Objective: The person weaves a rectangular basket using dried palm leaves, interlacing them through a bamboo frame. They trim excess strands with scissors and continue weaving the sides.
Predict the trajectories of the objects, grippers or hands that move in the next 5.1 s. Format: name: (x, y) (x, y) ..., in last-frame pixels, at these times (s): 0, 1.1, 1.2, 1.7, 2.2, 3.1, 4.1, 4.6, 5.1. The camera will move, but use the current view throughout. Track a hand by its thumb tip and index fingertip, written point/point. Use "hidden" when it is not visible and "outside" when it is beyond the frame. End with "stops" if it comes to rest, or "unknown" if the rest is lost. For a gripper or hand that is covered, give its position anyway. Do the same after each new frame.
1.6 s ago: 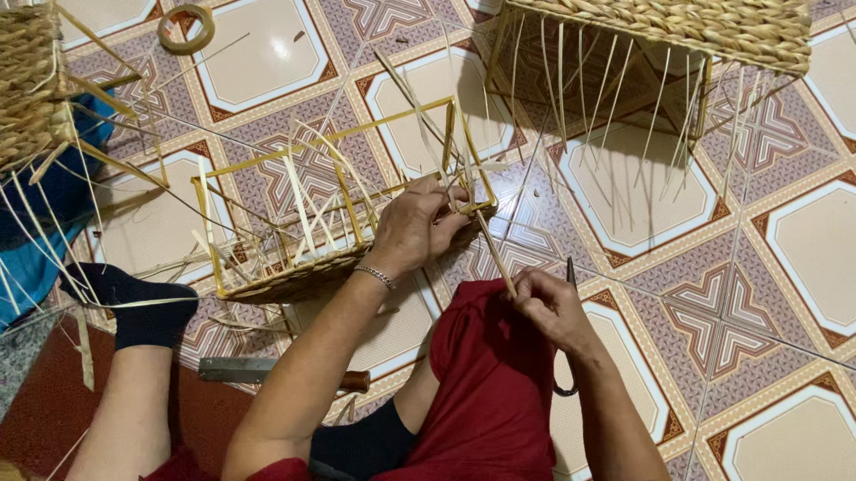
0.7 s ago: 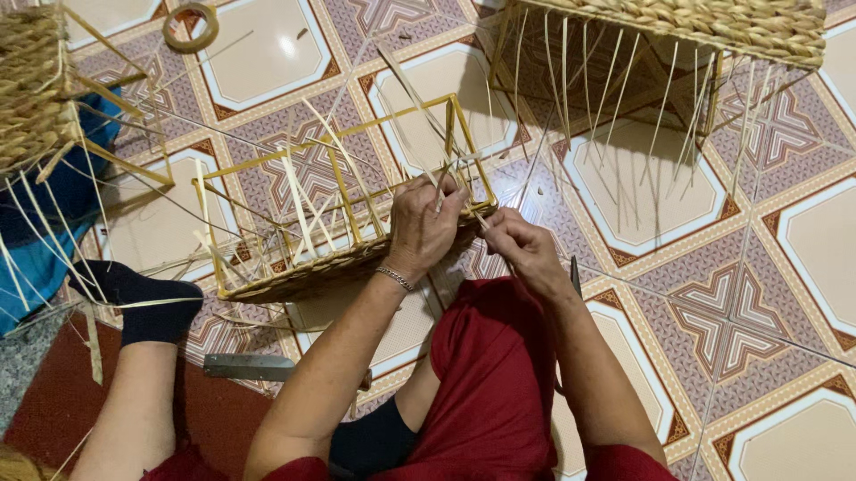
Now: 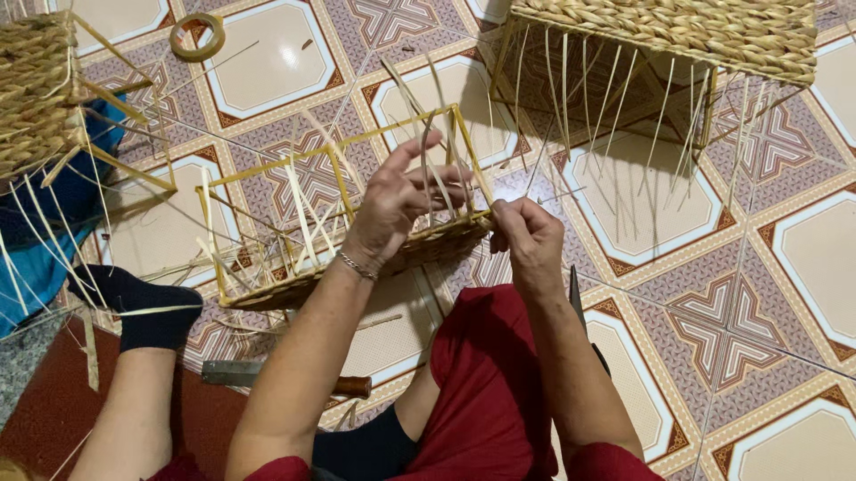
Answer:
rectangular woven basket with yellow frame: (345, 220) (350, 215) (349, 216) (350, 217) (347, 216) (348, 210) (348, 217) (365, 216) (366, 213)
dried palm leaf weaving strip: (484, 194) (476, 194) (475, 190) (477, 191) (483, 200) (483, 210) (485, 232) (511, 187) (505, 205)
left hand: (422, 207)/(438, 140) (484, 203)/(478, 194) (478, 203)/(477, 194) (484, 195)/(478, 198) (481, 199)/(475, 196) (436, 232)/(467, 169) (485, 209)/(476, 209) (478, 210)/(484, 208) (499, 215)/(493, 205)
right hand: (502, 205)/(495, 225) (489, 217)/(494, 209) (488, 216)/(494, 210) (491, 221)/(505, 208) (489, 219)/(498, 214) (489, 224)/(493, 223) (487, 234)/(483, 241) (504, 240)/(501, 255) (532, 228)/(523, 212)

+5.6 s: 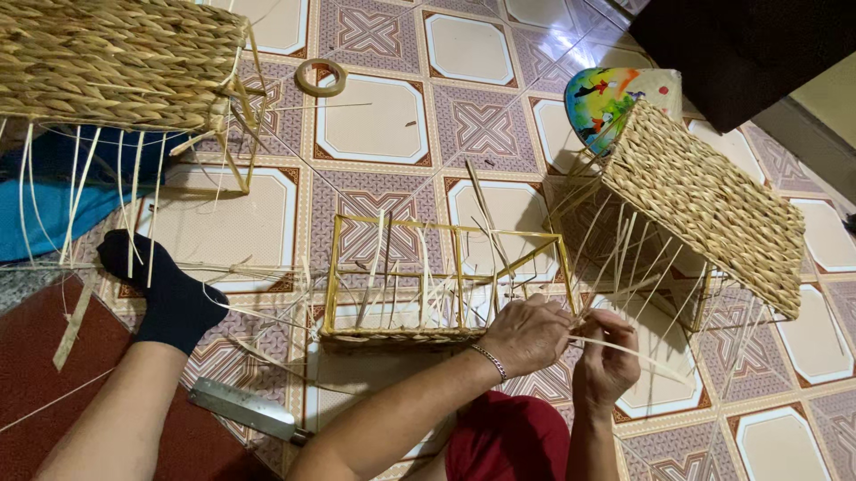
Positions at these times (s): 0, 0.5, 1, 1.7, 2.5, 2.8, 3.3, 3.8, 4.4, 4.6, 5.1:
dried palm leaf weaving strip: (602, 343) (599, 337) (590, 306) (591, 312) (568, 323) (564, 346) (561, 335) (559, 318) (560, 348) (571, 337) (582, 351)
left hand: (562, 329)/(562, 331) (566, 331)/(557, 330) (535, 303)/(572, 293) (580, 308)/(610, 288) (546, 281)/(558, 278) (574, 298)/(573, 300) (566, 322)/(567, 309) (570, 324)/(572, 309) (550, 324)/(573, 296) (528, 334)/(580, 288) (564, 335)/(557, 322)
right hand: (594, 323)/(596, 317) (583, 334)/(584, 321) (576, 332)/(579, 324) (576, 330)/(583, 311) (565, 337)/(578, 323) (568, 335)/(574, 327) (565, 336)/(587, 332) (564, 336)/(577, 335) (573, 337)/(584, 337) (575, 340)/(576, 341) (595, 366)/(600, 373)

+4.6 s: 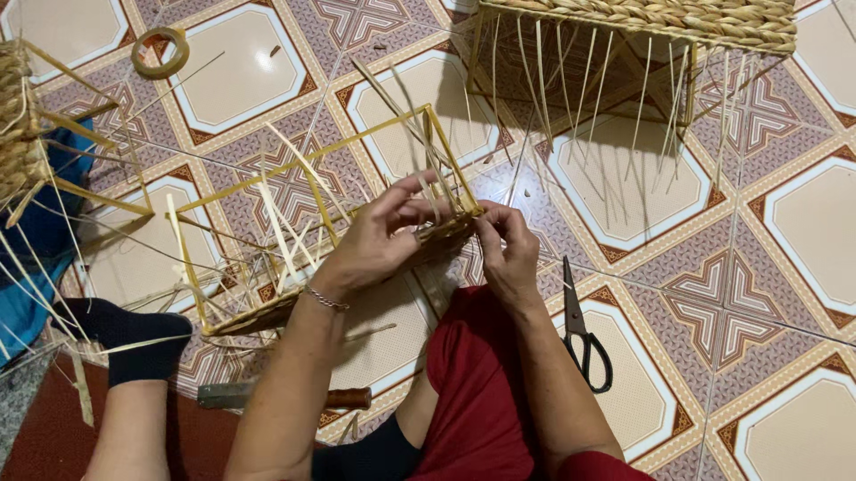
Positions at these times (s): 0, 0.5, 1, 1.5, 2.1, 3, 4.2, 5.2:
dried palm leaf weaving strip: (476, 218) (494, 227) (484, 209) (475, 209) (472, 173) (462, 197) (455, 174) (476, 199)
left hand: (403, 245)/(435, 168) (459, 222)/(445, 213) (464, 222)/(464, 209) (462, 219)/(459, 205) (460, 225)/(465, 207) (450, 208)/(442, 223) (463, 199)/(456, 210) (463, 200)/(457, 213)
right hand: (481, 219)/(484, 220) (514, 235)/(520, 240) (515, 196)/(508, 205) (451, 171)/(450, 172) (473, 185)/(472, 156) (482, 199)/(473, 190) (473, 201)/(475, 187) (474, 217)/(478, 185)

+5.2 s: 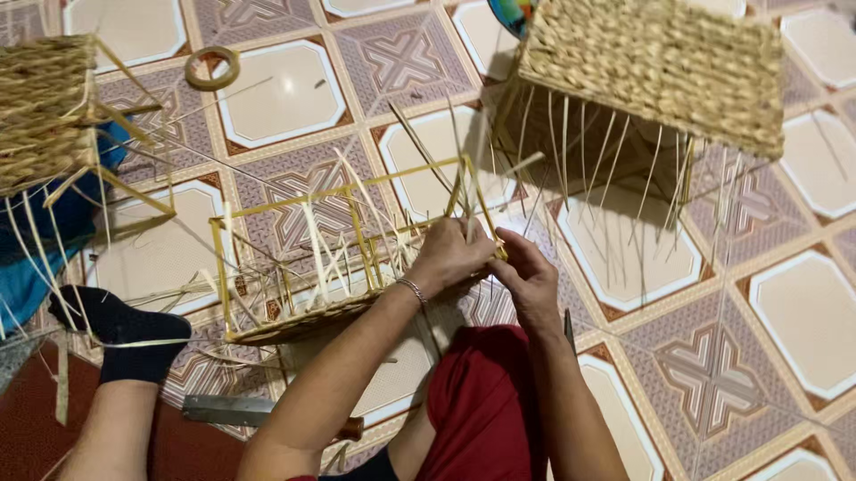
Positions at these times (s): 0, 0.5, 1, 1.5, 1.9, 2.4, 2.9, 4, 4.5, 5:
rectangular woven basket with yellow frame: (354, 259) (360, 257) (354, 259) (362, 258) (357, 256) (357, 260) (363, 257) (361, 249) (353, 253) (374, 247)
dried palm leaf weaving strip: (498, 246) (500, 255) (491, 254) (496, 260) (492, 289) (479, 276) (491, 256) (502, 272) (490, 261) hidden
left hand: (486, 245)/(478, 256) (488, 252)/(488, 247) (480, 250)/(471, 255) (484, 257)/(481, 257) (490, 270)/(496, 252) (482, 265)/(466, 261) (482, 305)/(491, 289) (488, 272)/(487, 271) (477, 284)/(486, 267) (289, 343)/(268, 332)
right hand: (495, 263)/(501, 233) (498, 269)/(498, 250) (492, 269)/(497, 241) (495, 267)/(503, 241) (490, 270)/(485, 250) (505, 264)/(494, 256) (501, 256)/(511, 260) (518, 280)/(511, 301) (499, 272)/(503, 256) (509, 250)/(509, 251)

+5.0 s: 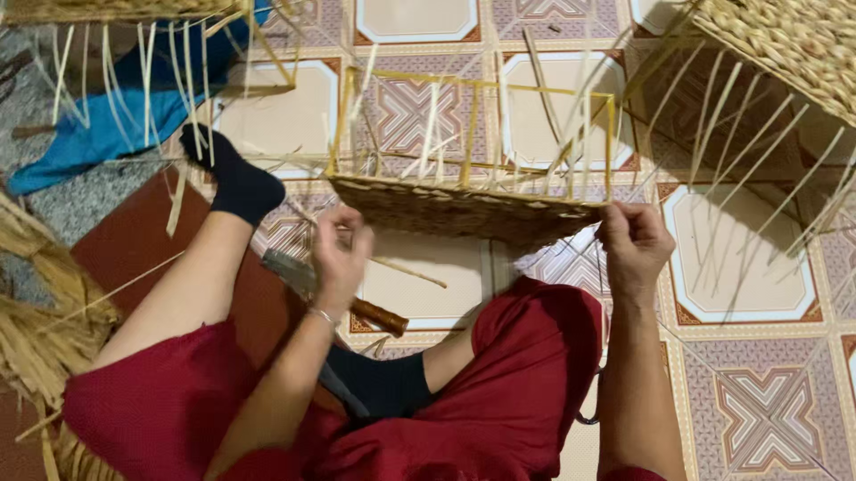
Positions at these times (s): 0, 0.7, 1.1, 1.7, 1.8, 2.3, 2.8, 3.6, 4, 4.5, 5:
rectangular woven basket with yellow frame: (471, 167) (477, 161) (471, 166) (471, 161) (476, 153) (488, 160) (496, 160) (466, 164) (465, 169) (486, 175) (491, 184)
left hand: (368, 230)/(353, 213) (365, 216)/(354, 226) (363, 229)/(359, 219) (381, 227)/(383, 225) (383, 223)/(385, 225) (376, 213)/(371, 222) (375, 220)/(369, 206) (333, 144)/(342, 162) (328, 150)/(338, 151) (354, 167)/(359, 164) (362, 174)/(363, 188)
right hand: (611, 208)/(610, 210) (553, 205)/(553, 195) (492, 195)/(495, 184) (508, 193)/(508, 190) (510, 192)/(509, 187) (513, 194)/(510, 199) (578, 230)/(587, 220) (597, 197)/(612, 183) (591, 198)/(583, 189) (606, 203)/(605, 195) (615, 206)/(615, 202)

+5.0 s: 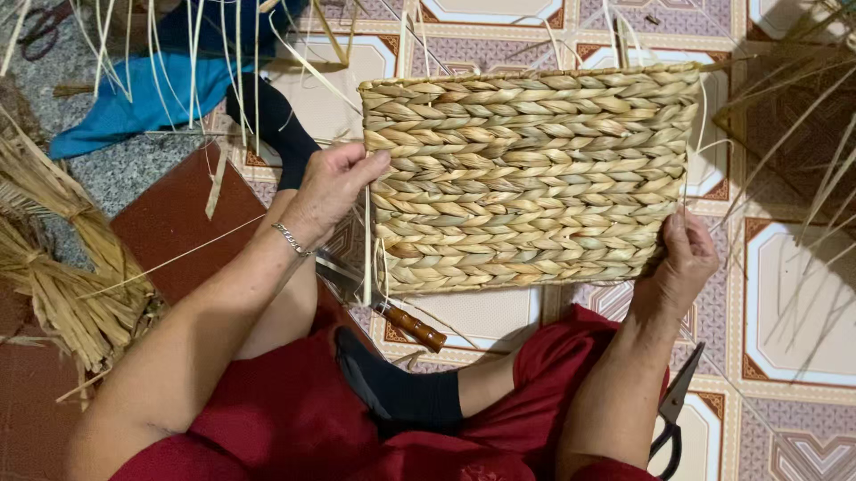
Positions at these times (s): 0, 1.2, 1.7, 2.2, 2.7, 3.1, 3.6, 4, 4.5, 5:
rectangular woven basket with yellow frame: (528, 179) (512, 189) (512, 203) (522, 206) (526, 203) (532, 202) (525, 207) (524, 208) (529, 211) (537, 213)
black-handled scissors: (671, 405) hidden (659, 404) (661, 406) (665, 413) (784, 387) (731, 275) (751, 244) (737, 237) (604, 357)
left hand: (385, 159)/(386, 174) (402, 177)/(405, 156) (412, 183)/(415, 159) (417, 192)/(420, 172) (415, 196)/(420, 177) (417, 197)/(420, 177) (414, 203)/(418, 185) (413, 207)/(415, 191) (417, 207)/(421, 188) (420, 207)/(426, 187)
right hand: (675, 216)/(675, 210) (668, 287)/(715, 250) (649, 417)/(675, 417) (632, 437)/(665, 423) (649, 440)/(676, 436) (692, 396)/(747, 398) (681, 307)/(728, 275) (703, 271)/(742, 242) (690, 270)/(716, 245) (591, 400)/(621, 352)

